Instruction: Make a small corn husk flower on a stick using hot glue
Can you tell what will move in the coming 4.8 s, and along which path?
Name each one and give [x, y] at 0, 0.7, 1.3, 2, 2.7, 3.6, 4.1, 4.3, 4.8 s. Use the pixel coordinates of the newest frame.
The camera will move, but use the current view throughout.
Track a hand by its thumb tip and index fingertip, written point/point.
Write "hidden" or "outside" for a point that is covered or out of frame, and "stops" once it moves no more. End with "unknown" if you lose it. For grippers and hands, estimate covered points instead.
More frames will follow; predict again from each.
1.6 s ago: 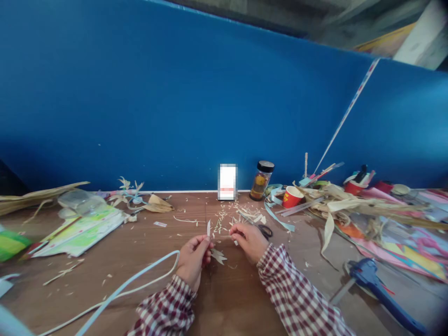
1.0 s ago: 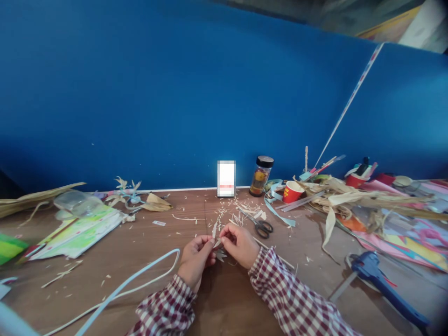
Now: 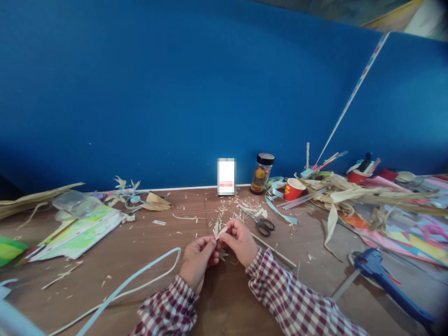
pale corn husk petals: [218, 231] [219, 232] [219, 232] [218, 232] [207, 225] [186, 217] [184, 218] [186, 219] [192, 219]
long thin husk stem: [185, 217] [185, 217] [185, 217] [185, 217] [185, 217] [185, 217] [196, 216] [204, 212] [226, 174]
left hand: [219, 238]/[217, 239] [220, 240]/[219, 241] [221, 239]/[219, 241] [219, 239]/[217, 242] [209, 233]/[207, 233] [189, 224]/[187, 225] [188, 225]/[186, 225] [191, 225]/[188, 226] [196, 227]/[193, 228]
right hand: [221, 235]/[226, 231] [221, 236]/[227, 231] [220, 236]/[228, 231] [220, 235]/[226, 230] [282, 220]/[279, 219] unknown

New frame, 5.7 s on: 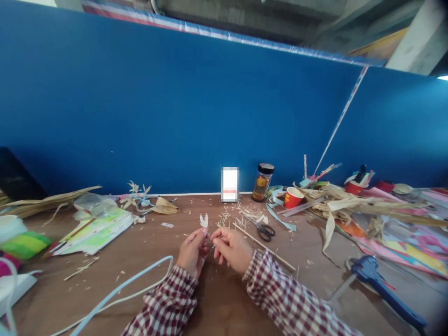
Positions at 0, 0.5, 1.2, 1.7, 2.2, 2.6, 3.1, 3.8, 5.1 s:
pale corn husk petals: [204, 222] [208, 223] [209, 224] [210, 225] [208, 225] [214, 227] [215, 228] [209, 225] [191, 221]
long thin husk stem: [211, 242] [211, 243] [212, 244] [214, 244] [214, 246] [221, 260] [220, 263] [217, 282] [202, 271]
left hand: [208, 230]/[207, 230] [211, 231]/[211, 231] [212, 233]/[212, 232] [213, 234]/[212, 235] [213, 233]/[212, 233] [217, 235]/[216, 235] [217, 236]/[216, 237] [212, 234]/[212, 233] [195, 225]/[193, 227]
right hand: [215, 240]/[212, 242] [215, 242]/[212, 246] [214, 243]/[211, 248] [213, 245]/[210, 249] [214, 244]/[212, 249] [220, 236]/[215, 237] [218, 238]/[215, 236] [209, 251]/[212, 254] [223, 215]/[220, 215]

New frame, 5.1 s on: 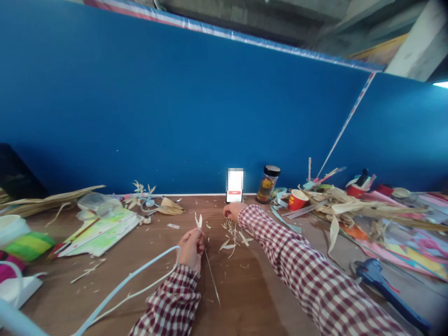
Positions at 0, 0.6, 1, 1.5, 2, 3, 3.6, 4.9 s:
pale corn husk petals: [199, 222] [203, 222] [215, 225] [216, 226] [217, 227] [215, 225] [218, 227] [223, 228]
long thin husk stem: [211, 273] [215, 273] [222, 273] [222, 269] [223, 268] [224, 270] stops
tiny corn husk sliver: [226, 217] [227, 221] [223, 231] [223, 230] [220, 232] [223, 227] [220, 233] hidden
left hand: [203, 227]/[200, 229] [207, 227]/[206, 229] [218, 233]/[216, 234] [219, 233]/[217, 234] [220, 234]/[218, 235] [218, 233]/[216, 232] [220, 235]/[219, 234] [222, 237]/[223, 234]
right hand: [229, 216]/[225, 217] [230, 219]/[228, 221] [226, 232]/[226, 227] [226, 227]/[228, 221] [224, 230]/[222, 232] [223, 230]/[225, 228] [220, 233]/[228, 231] [221, 234]/[224, 236]

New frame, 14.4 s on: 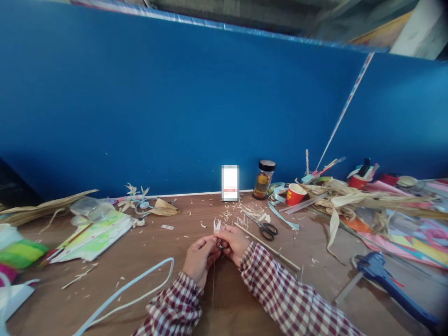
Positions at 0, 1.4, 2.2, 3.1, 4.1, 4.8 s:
pale corn husk petals: [217, 228] [214, 228] [214, 228] [211, 228] [207, 225] [206, 226]
left hand: [217, 237]/[217, 237] [217, 236]/[217, 235] [217, 237]/[216, 237] [215, 236]/[214, 235] [213, 234]/[212, 232] [209, 233]/[209, 233]

